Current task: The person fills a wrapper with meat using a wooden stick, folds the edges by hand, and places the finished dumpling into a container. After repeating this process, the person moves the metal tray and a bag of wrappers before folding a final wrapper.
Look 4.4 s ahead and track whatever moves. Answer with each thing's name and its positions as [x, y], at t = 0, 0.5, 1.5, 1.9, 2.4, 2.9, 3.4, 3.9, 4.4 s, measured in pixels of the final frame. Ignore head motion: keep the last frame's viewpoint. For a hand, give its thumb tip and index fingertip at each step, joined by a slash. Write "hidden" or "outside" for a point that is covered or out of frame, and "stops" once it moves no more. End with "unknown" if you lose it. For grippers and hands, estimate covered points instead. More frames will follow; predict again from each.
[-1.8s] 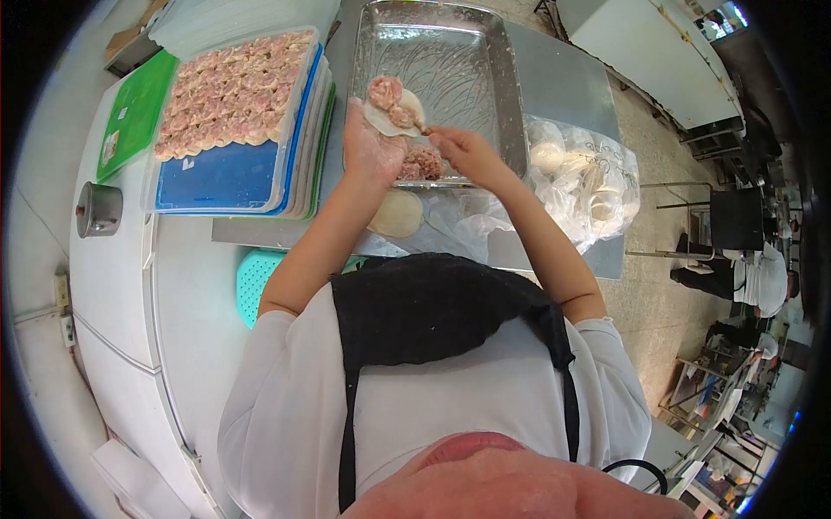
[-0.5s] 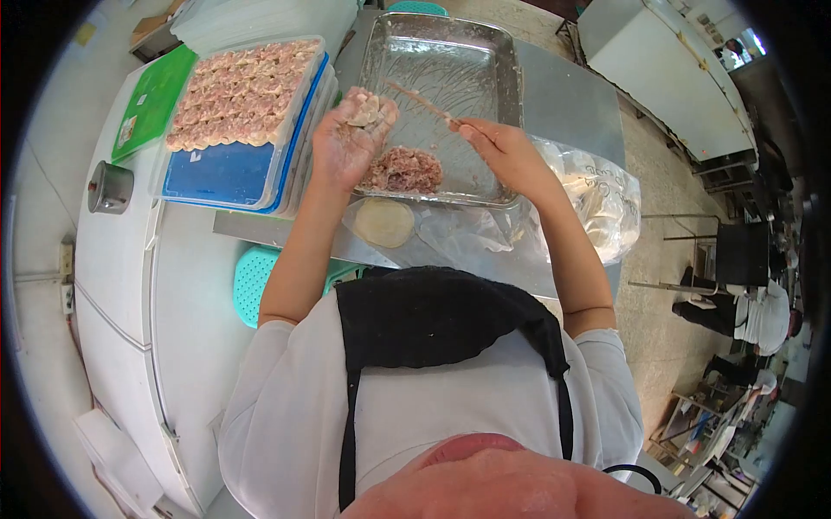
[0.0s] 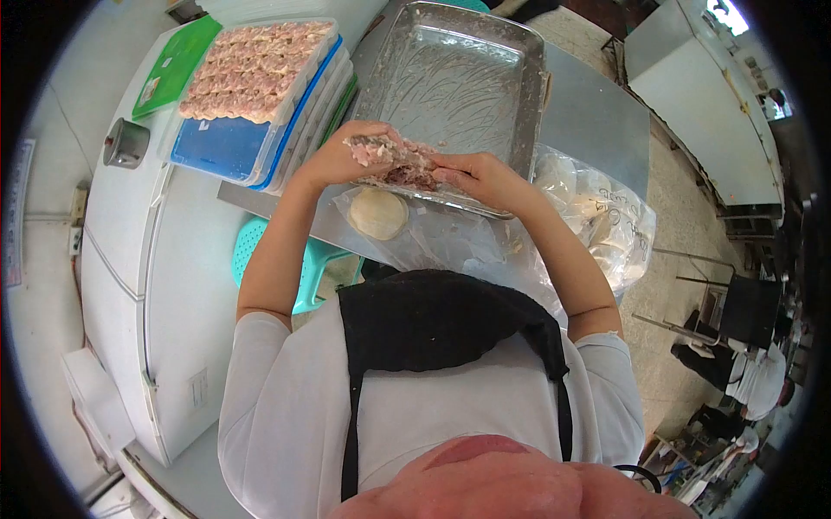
wooden spreading stick: [400, 153] [406, 154] [269, 171] [344, 145] [391, 182] [422, 151] [409, 149] [399, 162] [401, 162]
round wrapper with meat filling: [370, 149] [363, 156] [247, 161] [181, 131] [262, 138] [262, 132] stops
round wrapper with meat filling: hidden hidden hidden hidden hidden hidden [361, 222] [387, 218] [373, 215]
left hand: [391, 165]/[397, 144] [378, 164]/[366, 155] [265, 188]/[260, 148] [191, 146]/[182, 121] [259, 148]/[255, 94] [239, 136]/[240, 84] [320, 182]/[322, 172] [378, 208]/[375, 199] [361, 199]/[364, 192]
right hand: [439, 171]/[431, 158] [443, 171]/[437, 156] [312, 195]/[310, 165] [359, 192]/[368, 170] [392, 228]/[399, 211] [436, 188]/[431, 190] [434, 153]/[445, 157] [427, 158]/[435, 163] [423, 162]/[430, 169]

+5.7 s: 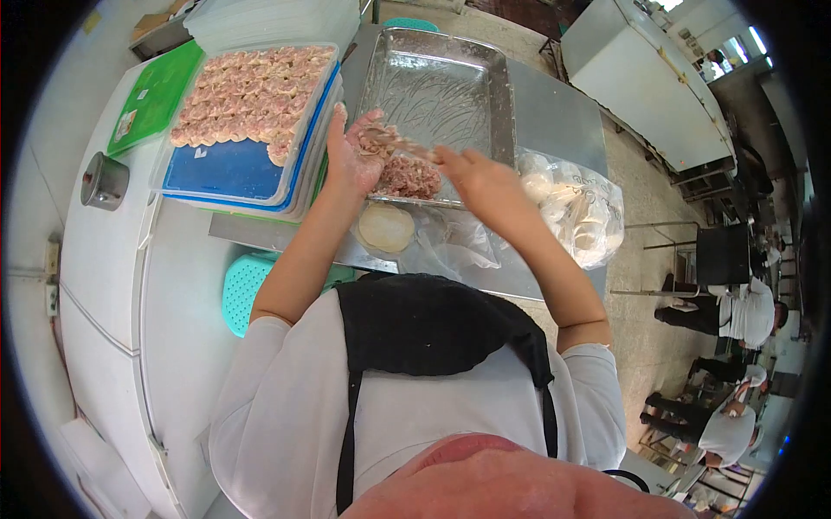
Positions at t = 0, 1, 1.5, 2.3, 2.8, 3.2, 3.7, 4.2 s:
wooden spreading stick: [408, 147] [451, 163] [419, 173] [404, 145] [388, 188] [411, 170] [434, 167] [397, 187]
round wrapper with meat filling: [373, 140] [419, 154] [380, 170] [348, 152] [268, 202] [356, 181] [398, 169] [344, 170]
left hand: [332, 104]/[376, 110] [435, 167]/[430, 124] [402, 173]/[389, 160] [371, 172]/[365, 137] [299, 226]/[287, 202] [379, 194]/[380, 150] [416, 186]/[409, 165] [381, 168]/[359, 161]
right hand: [448, 170]/[443, 148] [490, 168]/[473, 159] [451, 182]/[443, 170] [455, 164]/[451, 142] [401, 180]/[419, 178] [449, 180]/[445, 173] [476, 174]/[468, 161] [413, 177]/[423, 178]

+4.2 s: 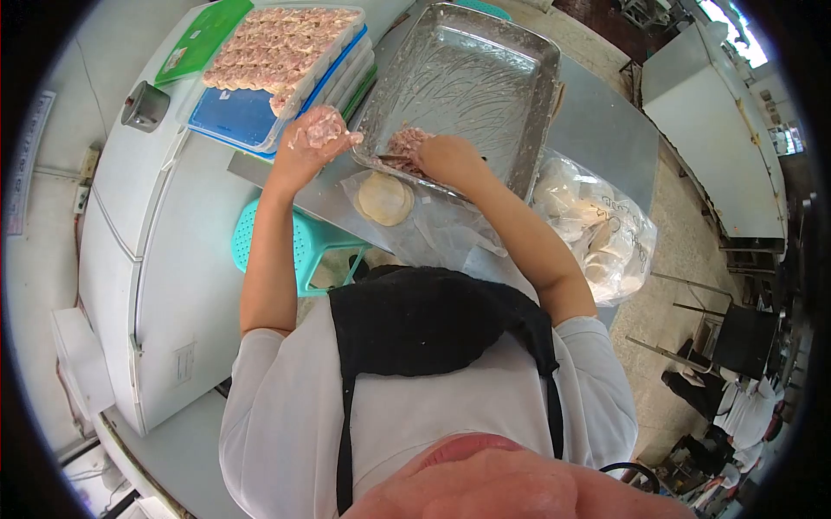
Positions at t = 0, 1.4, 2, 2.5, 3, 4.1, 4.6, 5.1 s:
wooden spreading stick: [400, 160] [228, 137] [433, 185] [443, 167] [437, 135] [389, 155] [414, 148] [429, 140]
round wrapper with meat filling: [321, 130] [228, 131] [252, 102] [267, 100] stops
left hand: [359, 134]/[339, 124] [233, 161]/[243, 113] [248, 106]/[250, 63] [253, 109]/[254, 66] [373, 185]/[380, 178] [384, 205]/[389, 190] [368, 176]/[376, 174] [383, 207]/[393, 197]
right hand: [418, 153]/[432, 157] [248, 154]/[254, 129] [428, 219]/[434, 208] [451, 198]/[447, 195] [457, 135]/[474, 145] [404, 155]/[410, 158] [427, 145]/[445, 154] [443, 142]/[442, 160]

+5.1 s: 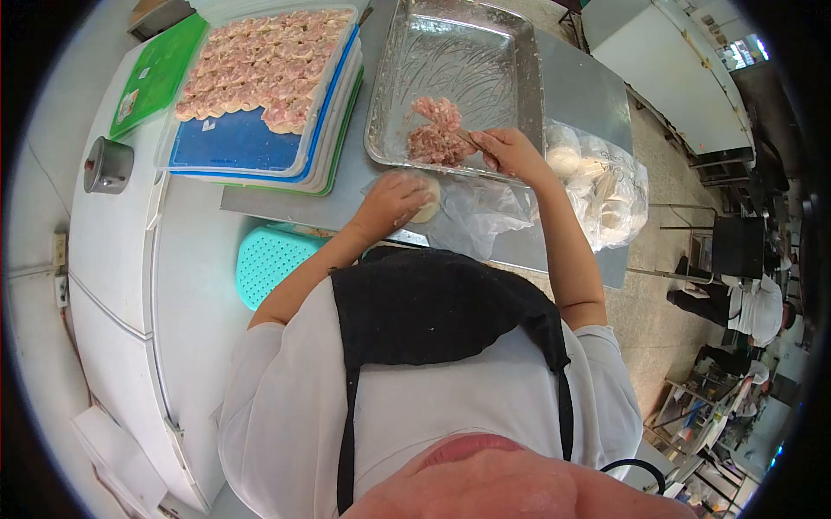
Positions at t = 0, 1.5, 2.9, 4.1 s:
wooden spreading stick: [457, 131] [435, 122] [469, 132] [390, 151]
round wrapper with meat filling: [418, 197] [387, 103] [393, 132] [357, 142]
left hand: [417, 206]/[427, 194] [347, 76]/[387, 70] [431, 145]/[416, 129] [386, 161]/[388, 119]
right hand: [475, 131]/[472, 149] [466, 138]/[466, 133] [490, 137]/[478, 129] [466, 162]/[451, 143]

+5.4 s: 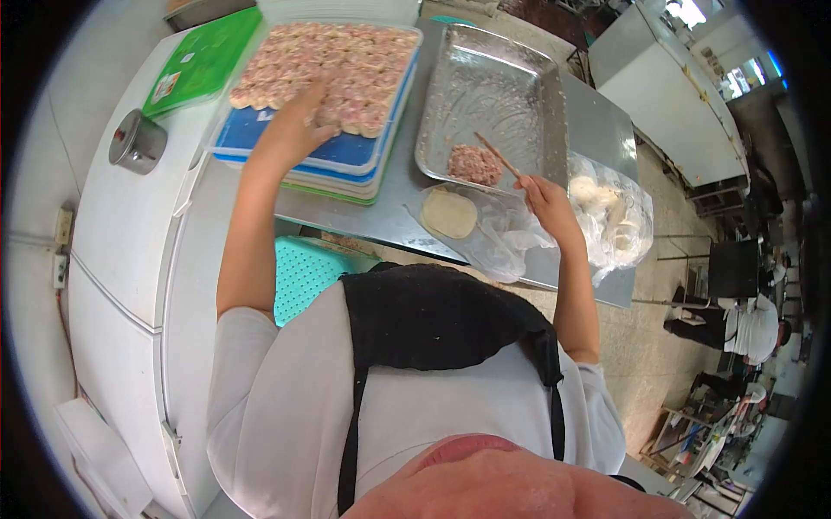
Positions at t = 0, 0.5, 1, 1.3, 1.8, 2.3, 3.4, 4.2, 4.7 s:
wooden spreading stick: [499, 156] [488, 171] [498, 156] [481, 174] [503, 117] [496, 141] [512, 142] [532, 151] [408, 147]
round wrapper with meat filling: [449, 213] [449, 213] [452, 215] [457, 217] [471, 126] [444, 125] [443, 148] [468, 146] [364, 136]
left hand: [330, 119]/[325, 74] [477, 211]/[484, 202] [468, 220]/[470, 206] [469, 201]/[468, 194] [458, 91]/[473, 97] [423, 86]/[459, 97] [481, 156]/[470, 148] [497, 165]/[493, 142] [388, 169]/[378, 139]
right hand: [527, 174]/[520, 179] [506, 170]/[517, 176] [517, 155]/[520, 158] [505, 175]/[506, 181] [521, 139]/[507, 134] [531, 160]/[524, 149] [542, 161]/[533, 151] [569, 172]/[559, 156] [463, 171]/[451, 152]

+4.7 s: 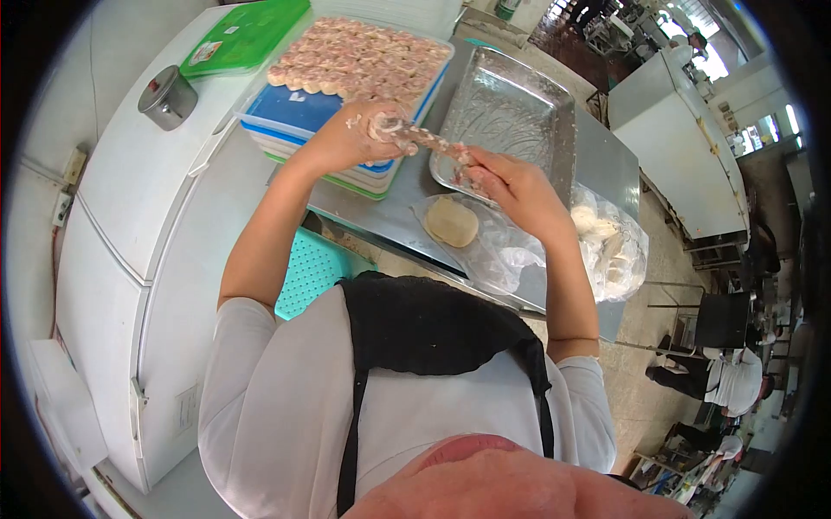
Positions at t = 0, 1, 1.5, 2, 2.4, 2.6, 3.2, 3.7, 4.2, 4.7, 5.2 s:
wooden spreading stick: [428, 141] [507, 175] [488, 193] [487, 185] [484, 185] [479, 186] [500, 156] [512, 164] [497, 158] [518, 157] [529, 169]
round wrapper with meat filling: [388, 128] [334, 105] [341, 101] stops
round wrapper with meat filling: hidden [453, 225] [453, 225] [452, 227] [456, 229] [457, 229] [453, 231] [457, 197] [455, 139] [462, 140] [476, 162]
left hand: [406, 159]/[402, 132] [342, 106]/[345, 67] [474, 219]/[480, 210] [478, 216]/[482, 204] [476, 218]/[481, 205] [476, 219]/[482, 205] [459, 224]/[464, 215] [464, 169]/[468, 166] [437, 103]/[469, 110] [465, 105]/[481, 118] [525, 179]/[529, 163]
right hand: [474, 170]/[466, 152] [531, 187]/[528, 190] [517, 199]/[519, 200] [510, 179]/[509, 177] [511, 185]/[515, 187] [505, 198]/[508, 200] [518, 164]/[517, 177] [532, 175]/[526, 189] [524, 181]/[522, 173] [546, 177]/[542, 166] [560, 190]/[547, 183]

